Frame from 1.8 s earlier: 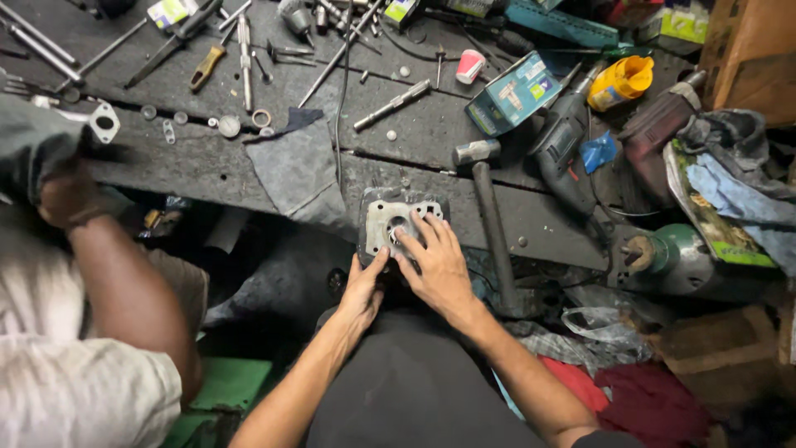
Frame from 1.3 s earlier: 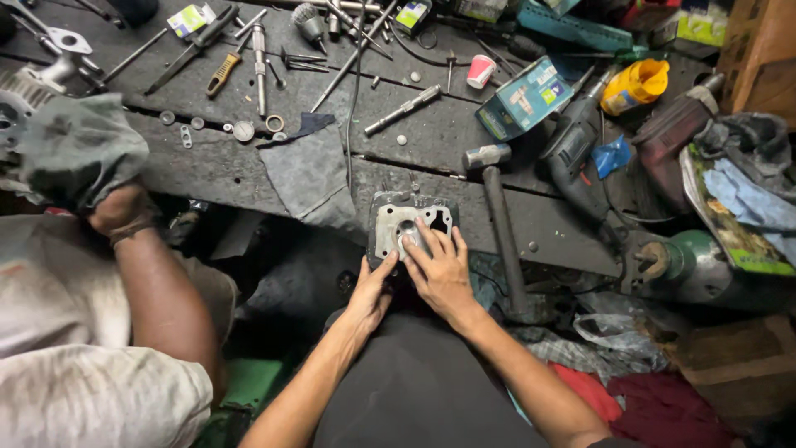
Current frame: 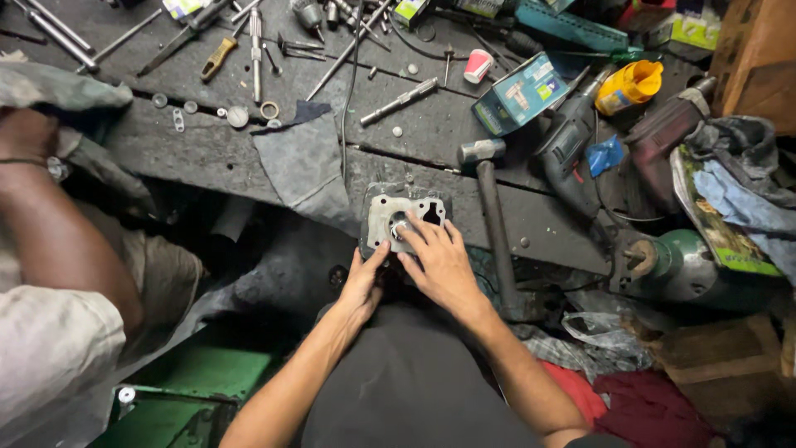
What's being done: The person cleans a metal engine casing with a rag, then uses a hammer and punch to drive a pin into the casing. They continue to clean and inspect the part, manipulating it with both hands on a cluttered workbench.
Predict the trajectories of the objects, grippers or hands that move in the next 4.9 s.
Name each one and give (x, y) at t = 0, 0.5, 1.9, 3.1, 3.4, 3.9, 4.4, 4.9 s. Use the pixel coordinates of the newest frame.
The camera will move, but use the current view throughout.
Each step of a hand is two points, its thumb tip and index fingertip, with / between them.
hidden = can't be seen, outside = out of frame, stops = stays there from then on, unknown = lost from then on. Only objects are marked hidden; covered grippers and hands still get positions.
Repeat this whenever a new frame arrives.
metal engine valve with thin stem: (400, 229) (402, 230) (403, 227) (406, 217) (405, 220) (698, 158) (413, 208) (407, 216)
right hand: (400, 259)/(400, 230) (398, 258)/(400, 229) (404, 237)/(408, 219) (405, 227)/(411, 213) (402, 231)/(404, 218) (680, 147)/(708, 128) (406, 205)/(422, 204) (411, 229)/(408, 212)

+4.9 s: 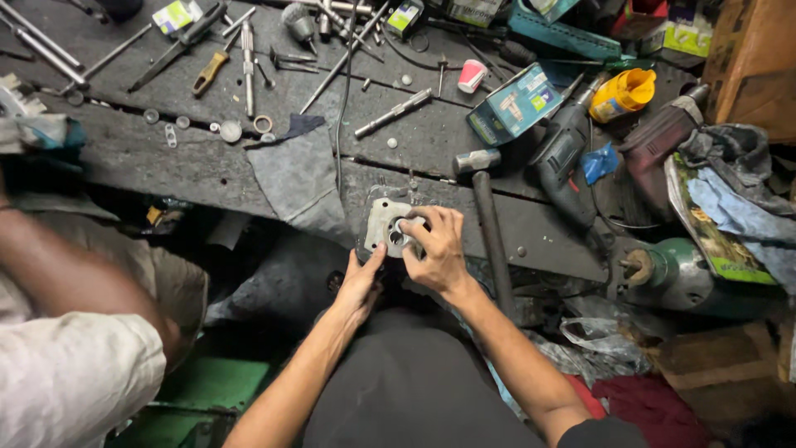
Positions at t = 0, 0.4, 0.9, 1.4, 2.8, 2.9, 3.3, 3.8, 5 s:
right hand: (407, 246)/(404, 229) (399, 249)/(400, 238) (399, 253)/(396, 236) (398, 256)/(394, 239) (396, 246)/(398, 237) (396, 247)/(398, 237) (399, 244)/(406, 221) (399, 243)/(404, 223) (408, 215)/(424, 207)

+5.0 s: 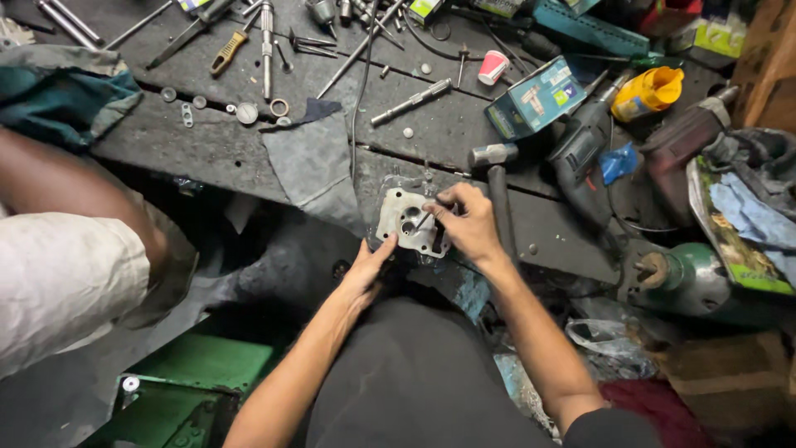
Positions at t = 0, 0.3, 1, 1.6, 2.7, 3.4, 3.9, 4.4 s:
metal engine valve with thin stem: (428, 214) (420, 218) (412, 224) stops
right hand: (423, 206)/(440, 198) (413, 217)/(423, 209) (409, 233)/(414, 225) (411, 239)/(412, 222) (407, 238)/(410, 228) (410, 233)/(417, 214) stops

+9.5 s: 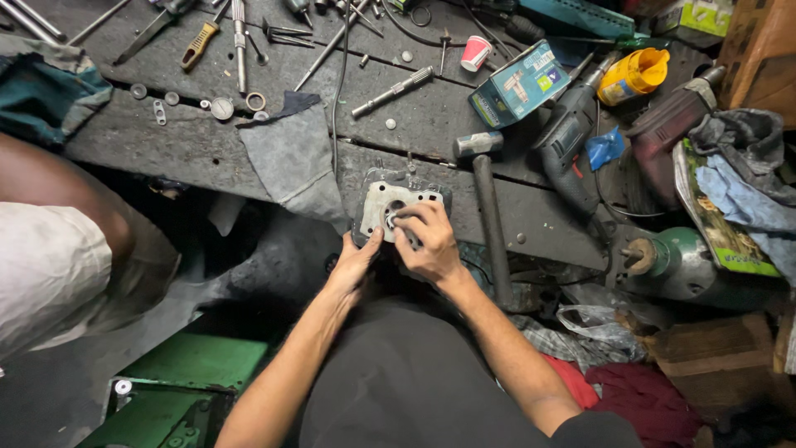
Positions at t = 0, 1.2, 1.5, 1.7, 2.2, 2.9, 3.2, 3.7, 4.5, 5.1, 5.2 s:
metal engine cylinder head: (402, 214) (399, 216) (399, 218) (399, 220) (403, 175) (418, 160) (420, 150) stops
left hand: (379, 227)/(370, 221) (381, 226)/(366, 220) (380, 227)/(368, 221) (379, 234)/(377, 221) (401, 202)/(374, 217) (421, 194)/(416, 113) (407, 173)/(420, 106) (431, 190)/(419, 106) (431, 193)/(423, 115) (412, 171)/(423, 121) (424, 188)/(420, 120)
right hand: (399, 229)/(398, 222) (392, 241)/(391, 223) (392, 242)/(391, 224) (392, 247)/(391, 228) (422, 149)/(420, 140) (428, 131)/(426, 121) (430, 125)/(425, 113) (431, 125)/(427, 113) stops

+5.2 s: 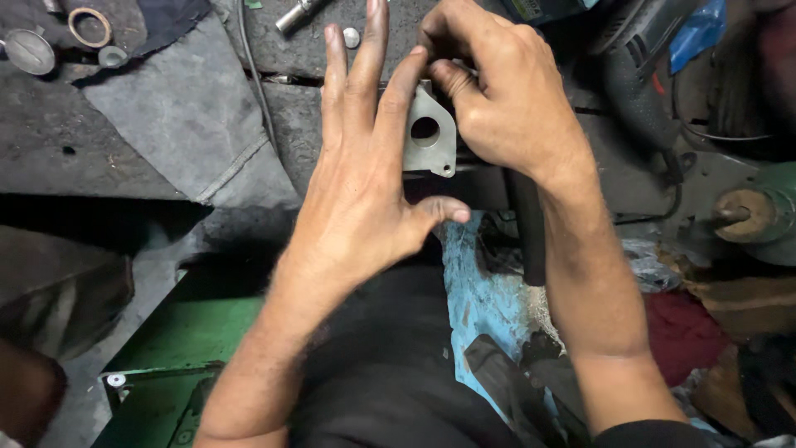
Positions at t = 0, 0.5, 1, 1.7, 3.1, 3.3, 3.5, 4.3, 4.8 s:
left hand: (427, 197)/(409, 64) (437, 203)/(412, 68) (408, 170)/(421, 44) (427, 189)/(410, 62) (410, 180)/(414, 53) (395, 169)/(417, 53) (417, 180)/(414, 53) (403, 179)/(403, 54) (388, 167)/(404, 54)
right hand: (434, 62)/(432, 34) (434, 62)/(433, 34) (438, 62)/(434, 35) (435, 64)/(425, 33) (436, 61)/(419, 39) (434, 62)/(419, 39) (434, 61)/(418, 34) (426, 59)/(395, 8) (433, 65)/(410, 42)

